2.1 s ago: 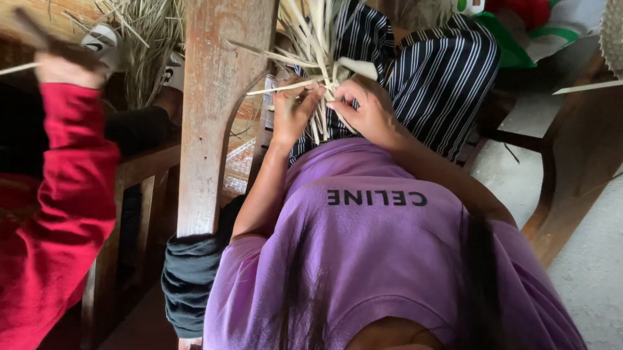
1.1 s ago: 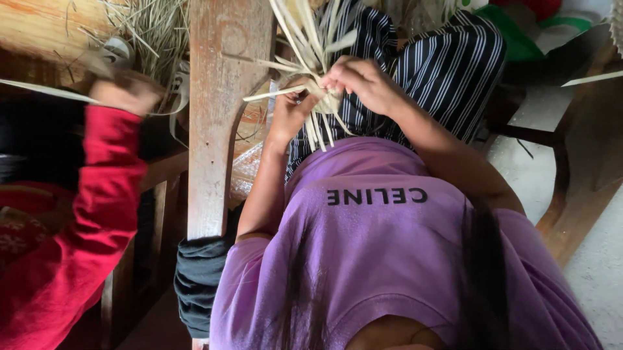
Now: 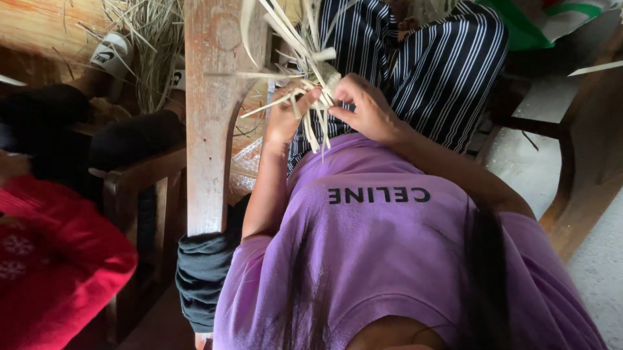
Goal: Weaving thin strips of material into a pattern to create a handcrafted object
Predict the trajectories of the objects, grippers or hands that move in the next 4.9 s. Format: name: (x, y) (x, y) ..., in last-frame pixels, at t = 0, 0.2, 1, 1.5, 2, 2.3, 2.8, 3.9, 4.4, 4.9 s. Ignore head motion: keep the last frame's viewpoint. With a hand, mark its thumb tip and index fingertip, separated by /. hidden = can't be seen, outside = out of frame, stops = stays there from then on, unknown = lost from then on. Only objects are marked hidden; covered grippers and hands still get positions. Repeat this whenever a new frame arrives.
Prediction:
small woven straw piece with loose strips: (323, 84) (321, 80) (321, 91) (319, 91) (313, 79) (316, 77) (323, 77) (326, 71) (322, 74) (316, 78)
left hand: (323, 89)/(319, 92) (318, 83)/(317, 82) (318, 93)/(321, 107) (324, 95)/(321, 97) (320, 93)/(326, 84) (318, 78)/(321, 97) (323, 80)/(324, 76) (308, 82)/(304, 78) (307, 83)/(312, 89) (302, 86)/(305, 91)
right hand: (328, 109)/(337, 98) (329, 108)/(331, 104) (330, 80)/(325, 83) (316, 84)/(322, 81) (318, 85)/(320, 78) (329, 79)/(330, 82) (329, 60)/(329, 63) (325, 89)/(346, 56) (332, 83)/(341, 60) (325, 100)/(323, 57)

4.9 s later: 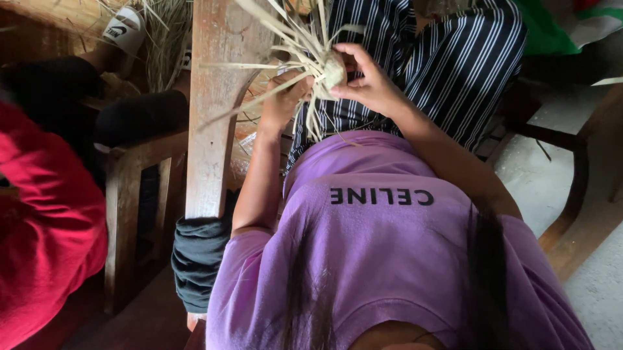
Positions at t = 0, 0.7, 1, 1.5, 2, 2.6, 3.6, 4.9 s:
small woven straw piece with loose strips: (328, 71) (356, 59) (366, 53) (363, 48) (357, 56) (363, 62) (356, 52) (357, 59)
left hand: (312, 79)/(315, 84) (339, 70)/(342, 65) (346, 62)/(349, 67) (355, 74)/(363, 70) (347, 63)/(351, 64) (348, 67)/(351, 64) (360, 64)/(361, 63) (349, 70)/(350, 78)
right hand: (335, 95)/(337, 50) (364, 64)/(371, 33) (388, 60)/(398, 36) (359, 53)/(356, 51) (349, 71)/(356, 68) (351, 85)/(368, 80) (363, 63)/(355, 55) (363, 80)/(362, 79)

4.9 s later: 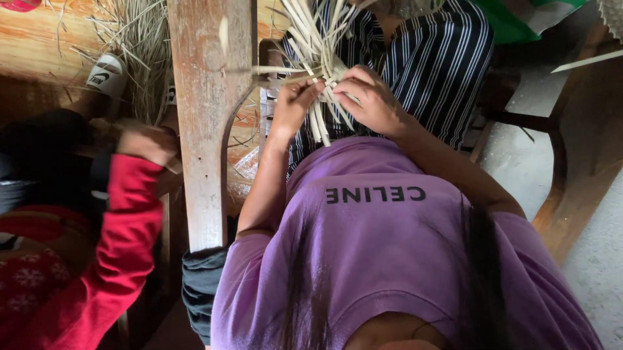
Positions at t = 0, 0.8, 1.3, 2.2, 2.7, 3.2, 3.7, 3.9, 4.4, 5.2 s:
small woven straw piece with loose strips: (328, 78) (323, 79) (318, 78) (334, 80) (337, 83) (324, 85) (329, 88) stops
left hand: (322, 90)/(325, 96) (331, 95)/(336, 86) (321, 89)/(328, 88) (331, 84)/(333, 90) (343, 97)/(346, 91) (323, 81)/(330, 76) (335, 91)/(332, 93) (327, 76)/(325, 80) (335, 95)/(336, 89) (329, 90)/(332, 84)
right hand: (337, 96)/(336, 95) (329, 79)/(323, 77) (326, 76)/(322, 72) (335, 103)/(336, 101) (337, 75)/(335, 81) (323, 71)/(331, 76) (326, 62)/(329, 65) (331, 71)/(332, 69) (322, 74)/(327, 76) (328, 69)/(330, 71)

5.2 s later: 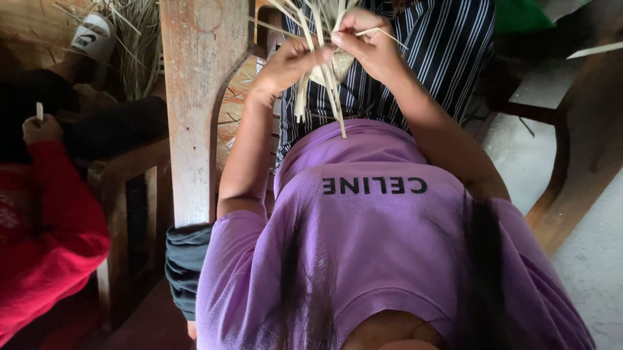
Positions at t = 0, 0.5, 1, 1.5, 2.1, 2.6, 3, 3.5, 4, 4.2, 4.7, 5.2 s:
small woven straw piece with loose strips: (331, 60) (314, 54) (318, 45) (318, 47) (326, 47) (327, 48) (332, 45) (318, 56) (309, 62) (318, 58) (328, 53) (335, 43)
left hand: (333, 59)/(337, 53) (320, 37)/(321, 31) (324, 23)/(329, 27) (325, 22)/(312, 42) (332, 53)/(332, 48) (329, 55)/(328, 59) (324, 55)/(329, 47) (296, 29)/(280, 24) (269, 76)/(275, 58) (307, 55)/(301, 57) (309, 62)/(308, 57) (323, 56)/(320, 59)
right hand: (333, 36)/(335, 39) (327, 59)/(311, 29) (311, 32)/(308, 28) (320, 55)/(321, 55) (346, 49)/(341, 44) (336, 48)/(327, 36) (337, 50)/(337, 47) (327, 59)/(319, 46) (330, 61)/(318, 50) (329, 63)/(317, 49) (343, 64)/(346, 31) (346, 55)/(354, 7)

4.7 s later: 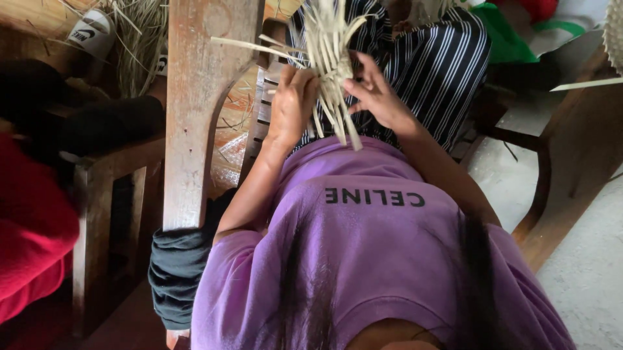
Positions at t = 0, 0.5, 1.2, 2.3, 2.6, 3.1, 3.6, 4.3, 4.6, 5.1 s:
small woven straw piece with loose strips: (334, 72) (342, 64) (342, 48) (343, 48) (342, 48) (337, 46) (332, 50) (333, 49) (334, 56) (330, 59)
left hand: (316, 80)/(315, 75) (330, 75)/(327, 77) (326, 66)/(327, 63) (329, 53)/(328, 57) (329, 63)/(329, 64) (331, 62)/(333, 55) (325, 64)/(327, 74) (326, 49)/(321, 59) (328, 63)/(317, 77) (331, 71)/(334, 71)
right hand: (348, 84)/(352, 53) (351, 76)/(361, 32) (351, 60)/(353, 53) (333, 77)/(347, 75) (339, 73)/(338, 75) (351, 47)/(337, 43) (334, 73)/(336, 67) (328, 64)/(335, 53) (330, 57)/(334, 50) (331, 67)/(330, 56)

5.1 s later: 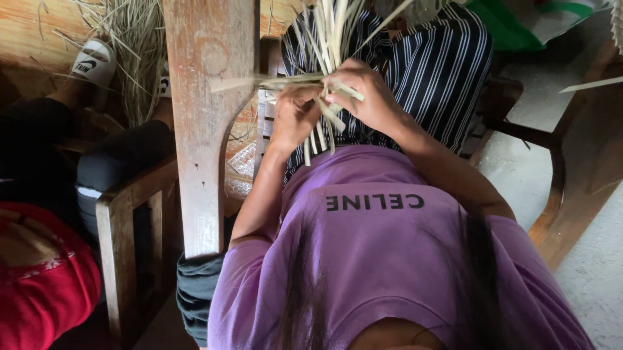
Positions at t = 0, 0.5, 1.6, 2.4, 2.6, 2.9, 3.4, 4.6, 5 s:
small woven straw piece with loose strips: (328, 87) (325, 81) (330, 86) (327, 89) (328, 93) (326, 93) (319, 103) (322, 98) (322, 91)
left hand: (330, 99)/(332, 101) (322, 85)/(325, 89) (330, 91)/(331, 93) (328, 104)/(328, 95) (326, 113)/(329, 98) (329, 111)/(335, 109) (314, 81)/(313, 85) (312, 110)/(306, 113) (311, 109)/(312, 107)
right hand: (329, 94)/(327, 83) (331, 98)/(326, 99) (333, 88)/(337, 84) (332, 95)/(328, 87) (336, 94)/(332, 87) (334, 95)/(329, 87) (330, 101)/(317, 101) (338, 102)/(347, 73) (340, 96)/(334, 69)

